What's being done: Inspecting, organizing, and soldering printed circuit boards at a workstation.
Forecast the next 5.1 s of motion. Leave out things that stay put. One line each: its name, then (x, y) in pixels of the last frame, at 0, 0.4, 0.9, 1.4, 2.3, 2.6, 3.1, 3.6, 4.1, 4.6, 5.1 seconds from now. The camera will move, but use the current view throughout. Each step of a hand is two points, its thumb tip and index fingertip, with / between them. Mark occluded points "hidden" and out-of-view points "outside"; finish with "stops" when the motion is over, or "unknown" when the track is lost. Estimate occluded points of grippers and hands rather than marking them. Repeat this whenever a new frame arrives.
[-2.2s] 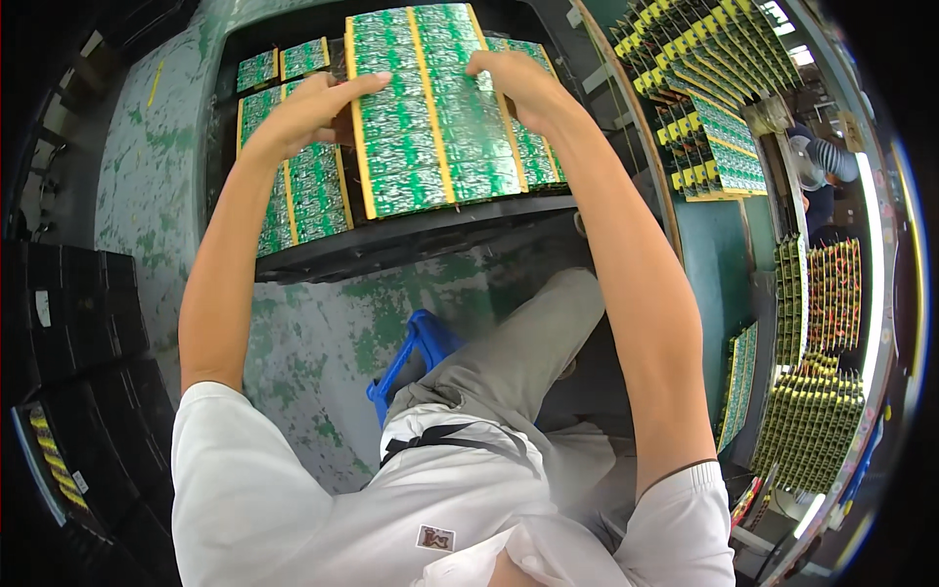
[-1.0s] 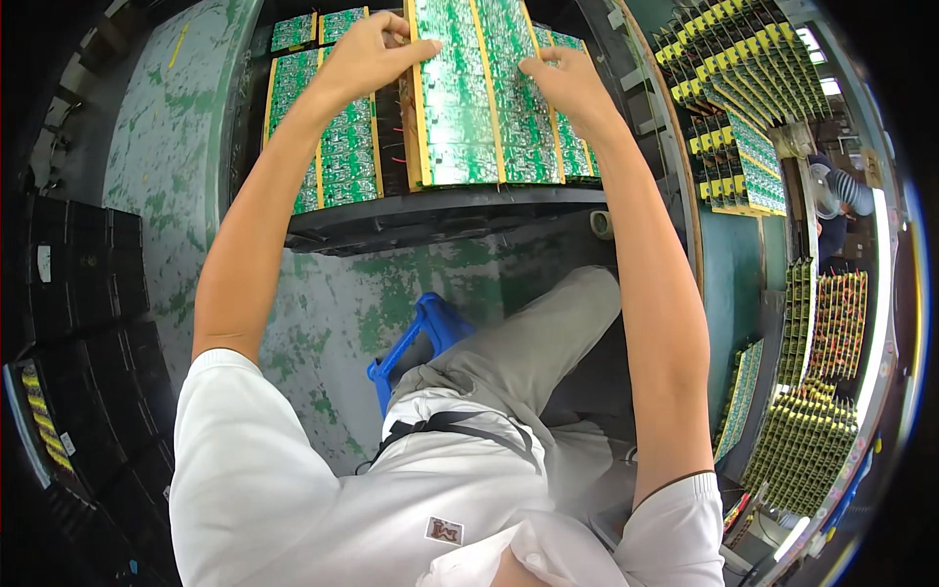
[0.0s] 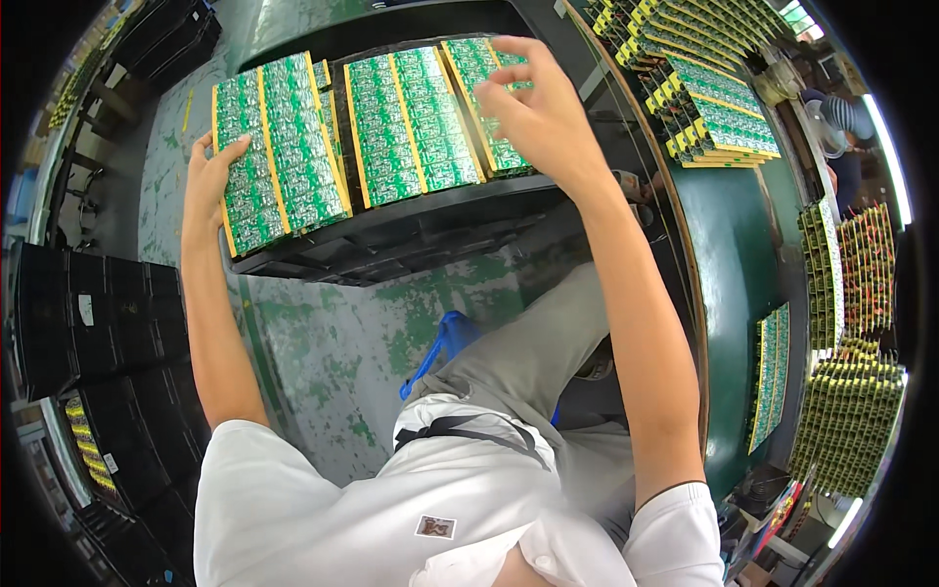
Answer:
green circuit board panel: (276, 150) (299, 159) (300, 157) (303, 148) (300, 155) (304, 150) (335, 127) stops
left hand: (246, 138)/(226, 133) (268, 146)/(252, 141) (279, 155)/(262, 139) (290, 155)/(268, 143) (305, 159)/(283, 134) (302, 161)/(279, 138) (316, 158)/(288, 133) (308, 145)/(286, 128) (648, 119)/(633, 121) (819, 213)/(809, 193) (809, 222)/(803, 214)
right hand: (481, 93)/(495, 50) (555, 137)/(559, 103) (588, 281)/(582, 268) (572, 306)/(566, 300) (584, 312)/(576, 304) (584, 313)/(576, 305) (569, 303)/(562, 296) (593, 321)/(587, 317) (687, 403)/(685, 394) (825, 354)/(820, 351) (820, 351)/(815, 348)

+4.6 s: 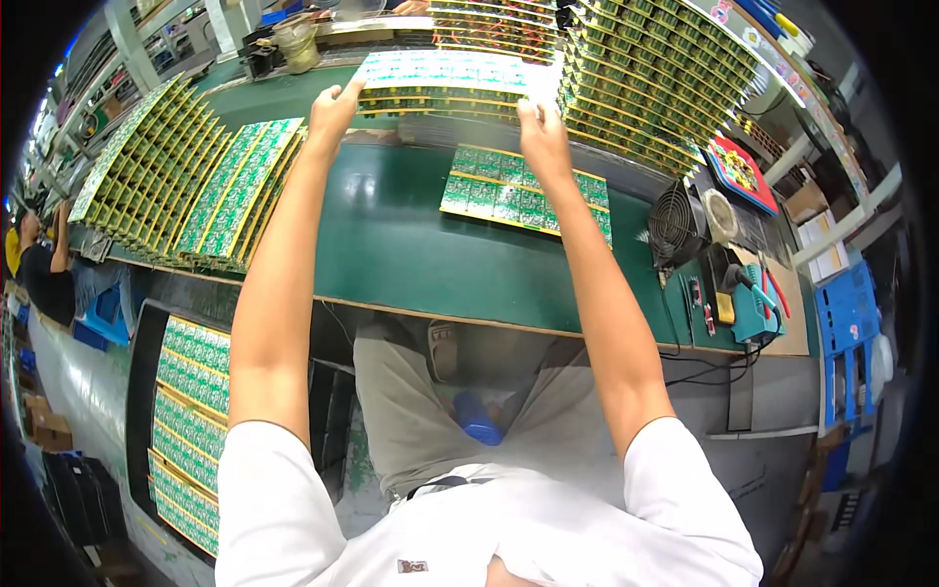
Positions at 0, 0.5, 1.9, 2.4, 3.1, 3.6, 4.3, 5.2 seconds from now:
stack of green circuit board panels: (443, 78) (445, 93) (533, 239) (532, 242) (530, 241) (532, 242) (530, 243) (525, 245)
left hand: (356, 87)/(340, 90) (361, 105)/(361, 104) (411, 116)/(429, 118) (416, 114)/(451, 126) (436, 118)/(470, 139) (431, 112)/(471, 144) stops
right hand: (522, 107)/(528, 107) (519, 113)/(523, 113) (641, 134)/(612, 151) (620, 154)/(599, 189) (619, 150)/(611, 197) (633, 149)/(625, 201) (642, 151)/(630, 202) (643, 149)/(630, 202)

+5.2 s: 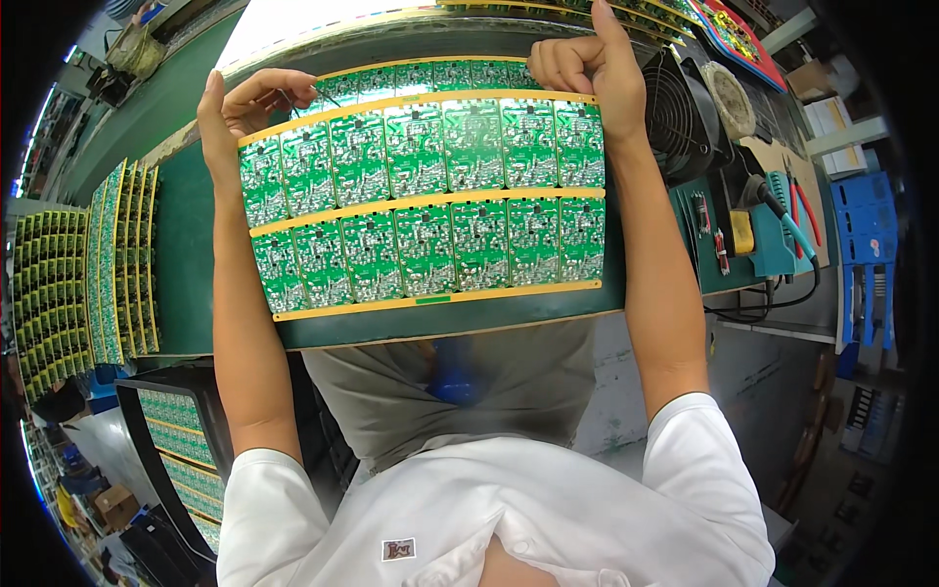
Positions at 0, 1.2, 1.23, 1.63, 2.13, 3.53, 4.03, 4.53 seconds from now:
teal and black soldering iron: (784, 217) (784, 217) (784, 217) (784, 217) (784, 217) hidden (780, 213) (830, 272)
left hand: (213, 78)/(310, 80) (214, 77)/(311, 82) (214, 77)/(311, 82) (213, 79)/(312, 82) (208, 81)/(307, 82) (228, 353)/(236, 355) (273, 357)/(279, 358) (302, 349)/(312, 330)
right hand: (597, 5)/(589, 97) (605, 14)/(603, 91) (606, 14)/(603, 92) (607, 14)/(603, 93) (619, 14)/(610, 95) (786, 191)/(756, 214) (795, 233)/(783, 215) (844, 290)/(837, 264)

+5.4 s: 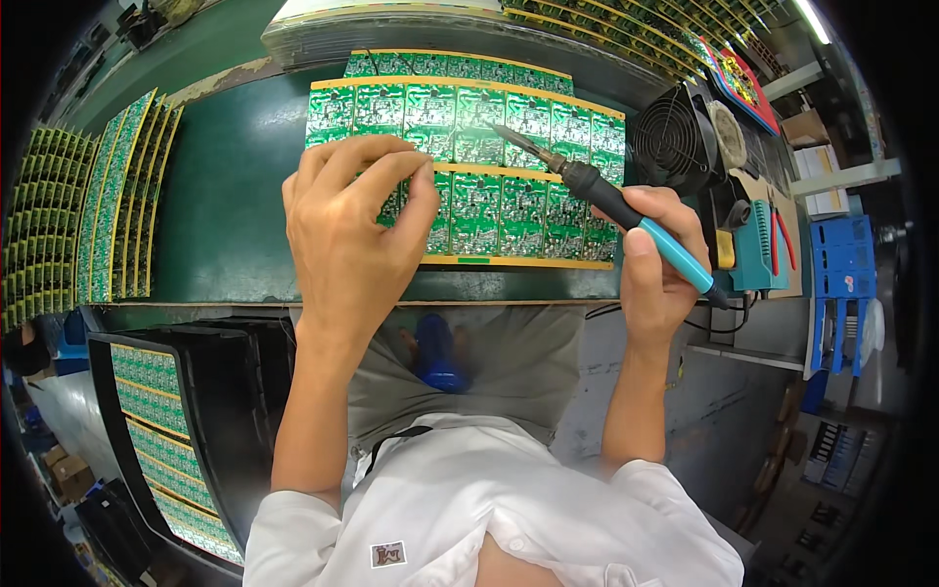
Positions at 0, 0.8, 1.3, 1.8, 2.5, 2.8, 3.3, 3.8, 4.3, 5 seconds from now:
teal and black soldering iron: (624, 214) (593, 210) (592, 209) (738, 236) (767, 250) (761, 237) stops
left hand: (413, 178)/(418, 163) (421, 166)/(420, 164) (425, 168)/(423, 166) (287, 237)/(283, 224) (218, 290)/(224, 279) (229, 281)/(236, 275) (209, 303)/(225, 303) (303, 264)/(257, 200) (371, 271)/(319, 184) (376, 276)/(322, 184)
right hand: (629, 237)/(630, 192) (587, 235)/(589, 196) (585, 234)/(586, 195) (761, 257)/(753, 231) (778, 251)/(771, 245) (763, 239)/(755, 230) (732, 248)/(717, 241) (635, 205)/(631, 169) (590, 261)/(615, 201) (595, 262)/(621, 202)

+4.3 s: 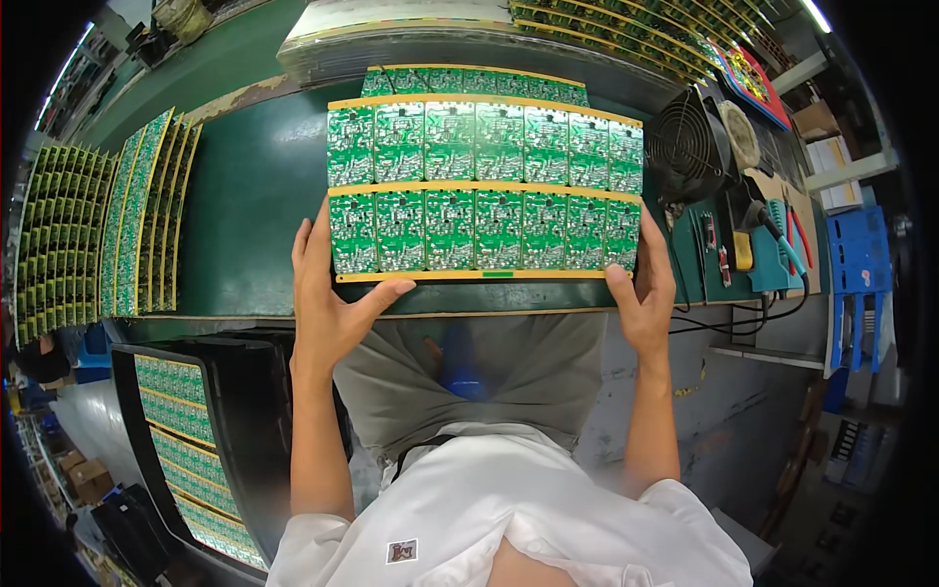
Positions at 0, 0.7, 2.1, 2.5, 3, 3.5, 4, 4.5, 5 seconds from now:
left hand: (396, 285)/(342, 201) (401, 289)/(345, 202) (414, 287)/(350, 197) (415, 284)/(351, 197) (416, 279)/(347, 194) (419, 277)/(348, 192) (419, 277)/(349, 193) (417, 277)/(347, 195) (406, 276)/(347, 195)

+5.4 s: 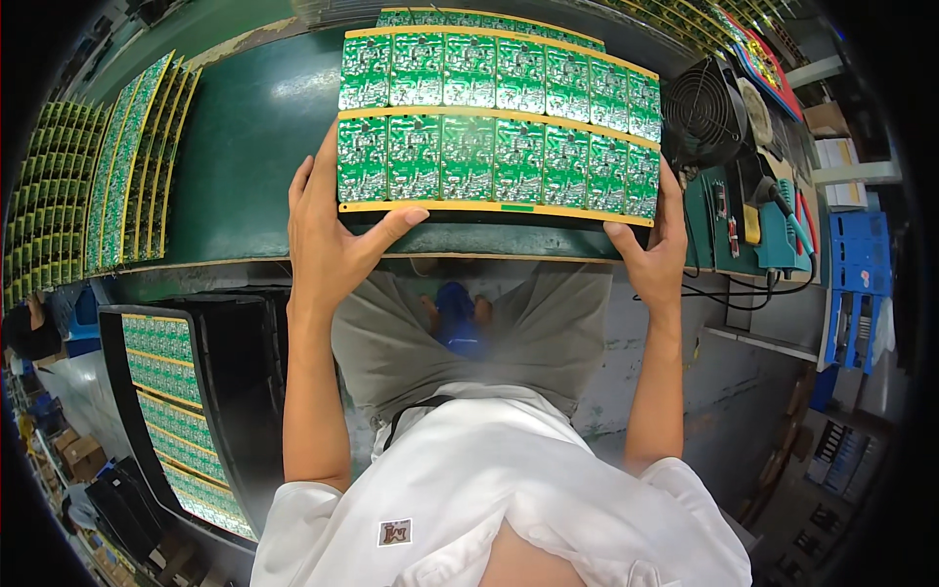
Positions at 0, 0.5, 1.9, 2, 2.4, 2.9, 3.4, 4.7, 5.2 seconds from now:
stack of green circuit board panels: (499, 116) (500, 115) (506, 119) (508, 117) (504, 116) (510, 118) (516, 117) (524, 119) (498, 115)
left hand: (414, 212)/(357, 125) (405, 210)/(356, 126) (404, 212)/(346, 133) (409, 213)/(347, 134) (401, 212)/(342, 136) (395, 213)/(342, 133) (385, 211)/(334, 130) unknown

